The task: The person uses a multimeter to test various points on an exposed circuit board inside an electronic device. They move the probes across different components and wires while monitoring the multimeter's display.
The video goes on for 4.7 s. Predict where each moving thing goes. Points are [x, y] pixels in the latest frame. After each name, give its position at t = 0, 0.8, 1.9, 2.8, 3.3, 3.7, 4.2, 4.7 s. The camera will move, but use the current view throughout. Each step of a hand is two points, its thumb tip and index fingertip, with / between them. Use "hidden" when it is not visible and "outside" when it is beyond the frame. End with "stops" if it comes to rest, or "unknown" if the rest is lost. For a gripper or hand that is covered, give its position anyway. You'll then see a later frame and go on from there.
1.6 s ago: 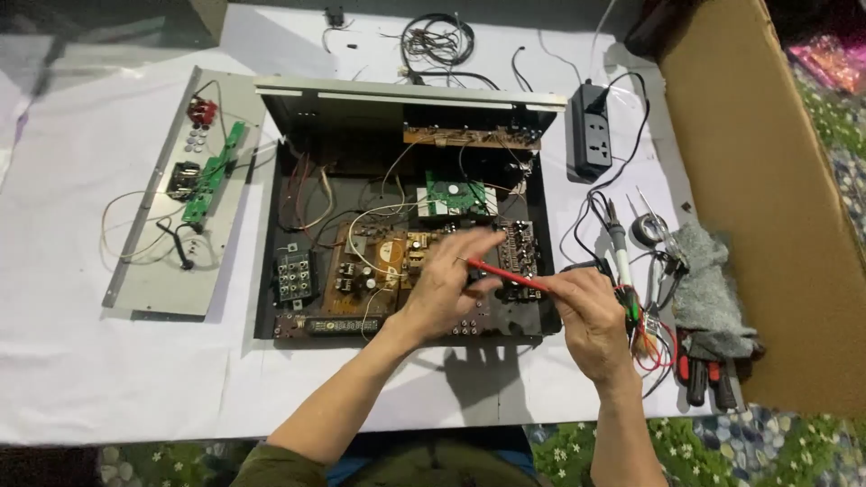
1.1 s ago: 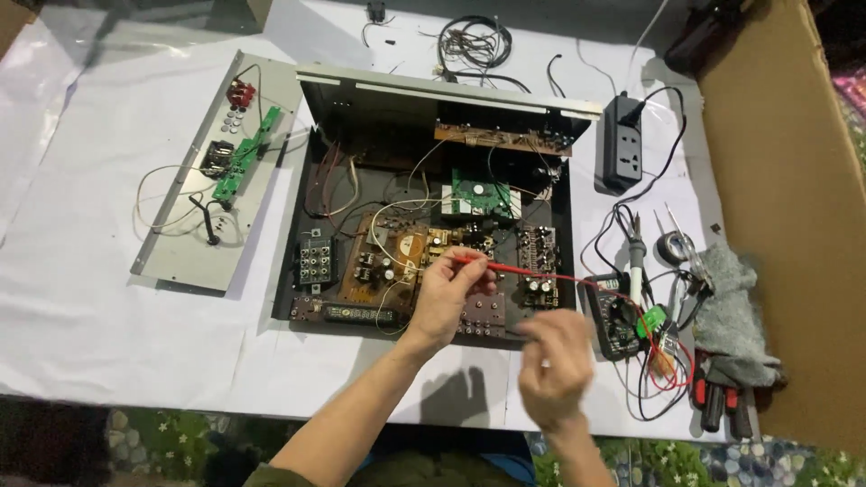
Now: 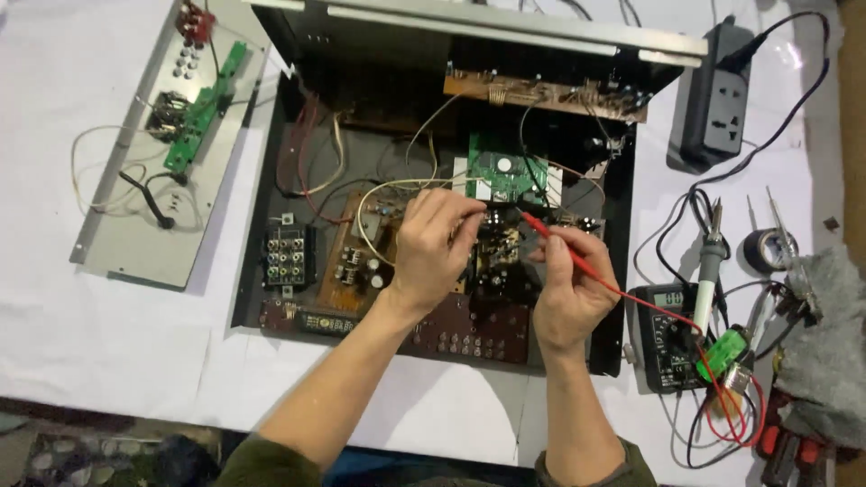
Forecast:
red multimeter probe: [560, 246] [548, 247] [545, 250] [530, 244] [538, 252] [537, 266] stops
left hand: [479, 211]/[483, 208] [485, 218]/[485, 192] [471, 242]/[467, 228] [441, 298]/[442, 250] stops
right hand: [554, 231]/[551, 225] [536, 233]/[533, 223] [547, 237]/[527, 235] [531, 240]/[530, 231] [536, 239]/[533, 240] [546, 245]/[530, 258] [548, 245]/[531, 257] [542, 241]/[524, 250]

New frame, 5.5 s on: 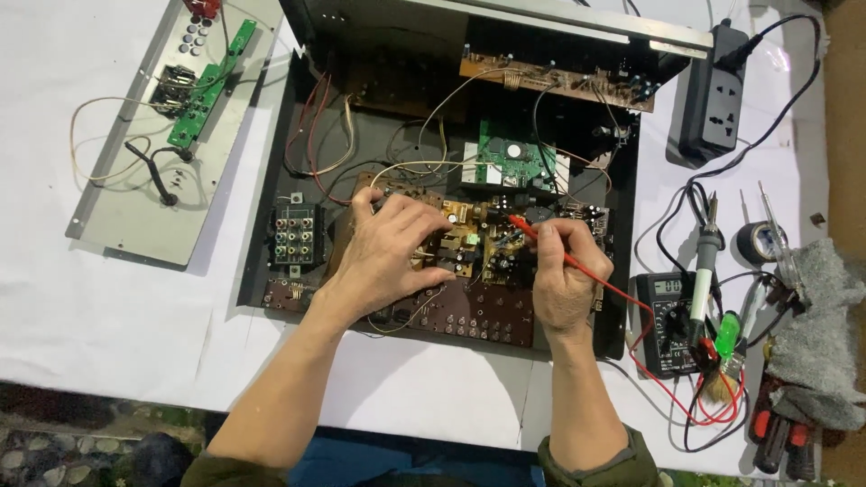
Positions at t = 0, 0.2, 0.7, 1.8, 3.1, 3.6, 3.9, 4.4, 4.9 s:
red multimeter probe: [548, 245] [576, 245] [557, 265] [545, 261] [552, 265] stops
right hand: [550, 220]/[534, 230] [568, 224]/[562, 232] [549, 240]/[541, 250] [535, 241]/[534, 244] [540, 241]/[536, 251] [552, 240]/[544, 254] stops

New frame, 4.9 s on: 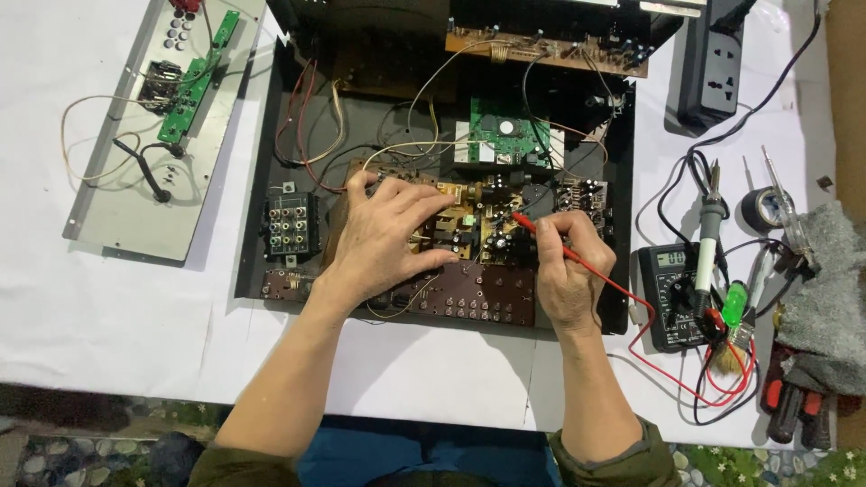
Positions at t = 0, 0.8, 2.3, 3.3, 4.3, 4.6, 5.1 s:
right hand: [547, 215]/[539, 232] [547, 218]/[539, 234] [543, 214]/[538, 213] [554, 215]/[544, 221] [551, 218]/[542, 226] [535, 219]/[530, 227] [538, 219]/[531, 226]

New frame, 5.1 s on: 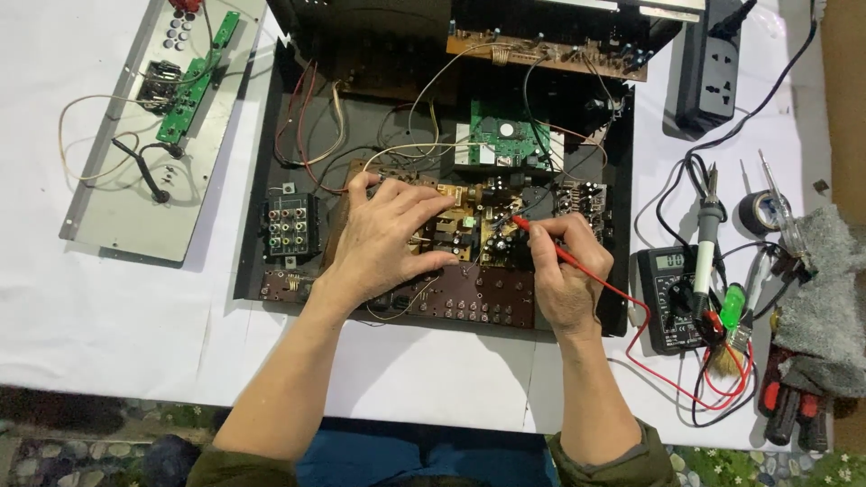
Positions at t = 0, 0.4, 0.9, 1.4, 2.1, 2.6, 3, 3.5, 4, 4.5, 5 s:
red multimeter probe: [549, 242] [548, 242] [554, 247] [550, 243] [557, 228] stops

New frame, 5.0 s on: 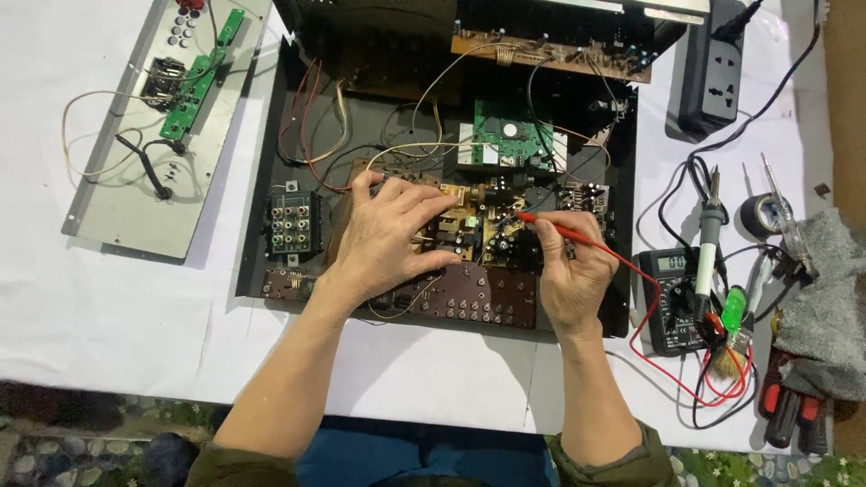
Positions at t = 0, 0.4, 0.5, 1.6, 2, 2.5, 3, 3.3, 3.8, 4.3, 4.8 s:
red multimeter probe: [558, 227] [558, 229] [559, 229] [564, 231] [562, 231] [561, 230] [551, 236] [549, 235] [547, 235] [535, 237] [533, 238]
right hand: [539, 215]/[538, 216] [540, 214]/[538, 216] [539, 213]/[537, 216] [544, 217]/[536, 225] [544, 218]/[537, 226] [545, 218]/[538, 226] [542, 220]/[534, 229] [541, 219]/[533, 227] [540, 221]/[531, 226] [519, 226]/[515, 225] [515, 227]/[512, 224]

